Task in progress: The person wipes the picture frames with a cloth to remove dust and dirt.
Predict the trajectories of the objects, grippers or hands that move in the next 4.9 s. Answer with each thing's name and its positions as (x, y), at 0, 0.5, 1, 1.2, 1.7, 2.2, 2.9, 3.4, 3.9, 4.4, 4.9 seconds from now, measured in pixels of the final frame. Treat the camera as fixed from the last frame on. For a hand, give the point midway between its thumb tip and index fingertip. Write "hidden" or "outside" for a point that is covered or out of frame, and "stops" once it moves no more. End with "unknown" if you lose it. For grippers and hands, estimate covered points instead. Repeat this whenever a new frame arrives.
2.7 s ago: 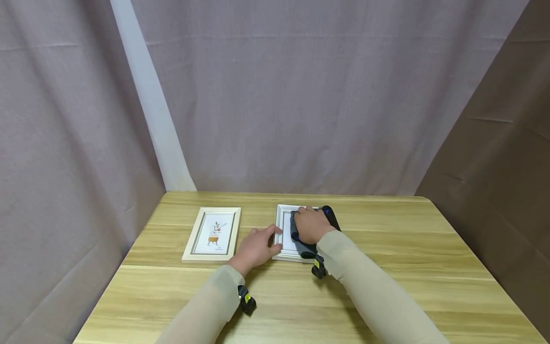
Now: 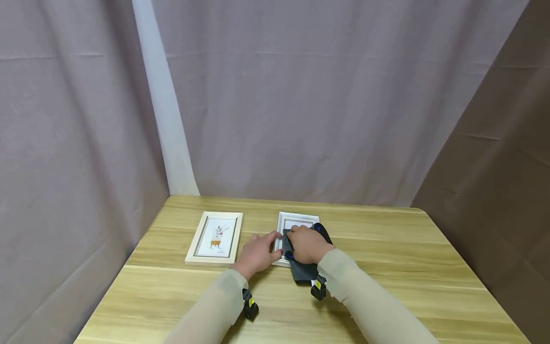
dark gray cleaning cloth: (306, 252) (307, 258) (307, 262) (307, 262) (308, 261) (309, 261) (309, 264) (309, 264) (316, 265) (327, 266) (330, 268)
right hand: (299, 243) (297, 247) (297, 250) (296, 250) (297, 249) (297, 250) (297, 255) (297, 257) (305, 255) (320, 257) (323, 258)

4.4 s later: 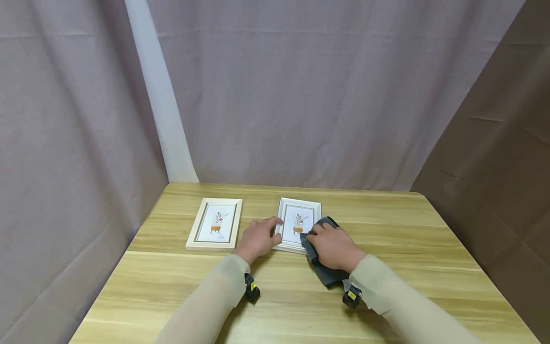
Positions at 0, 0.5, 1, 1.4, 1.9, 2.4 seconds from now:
dark gray cleaning cloth: (326, 251) (329, 253) (328, 253) (327, 251) (326, 241) (325, 230)
right hand: (319, 242) (322, 243) (323, 243) (323, 239) (323, 226) (322, 217)

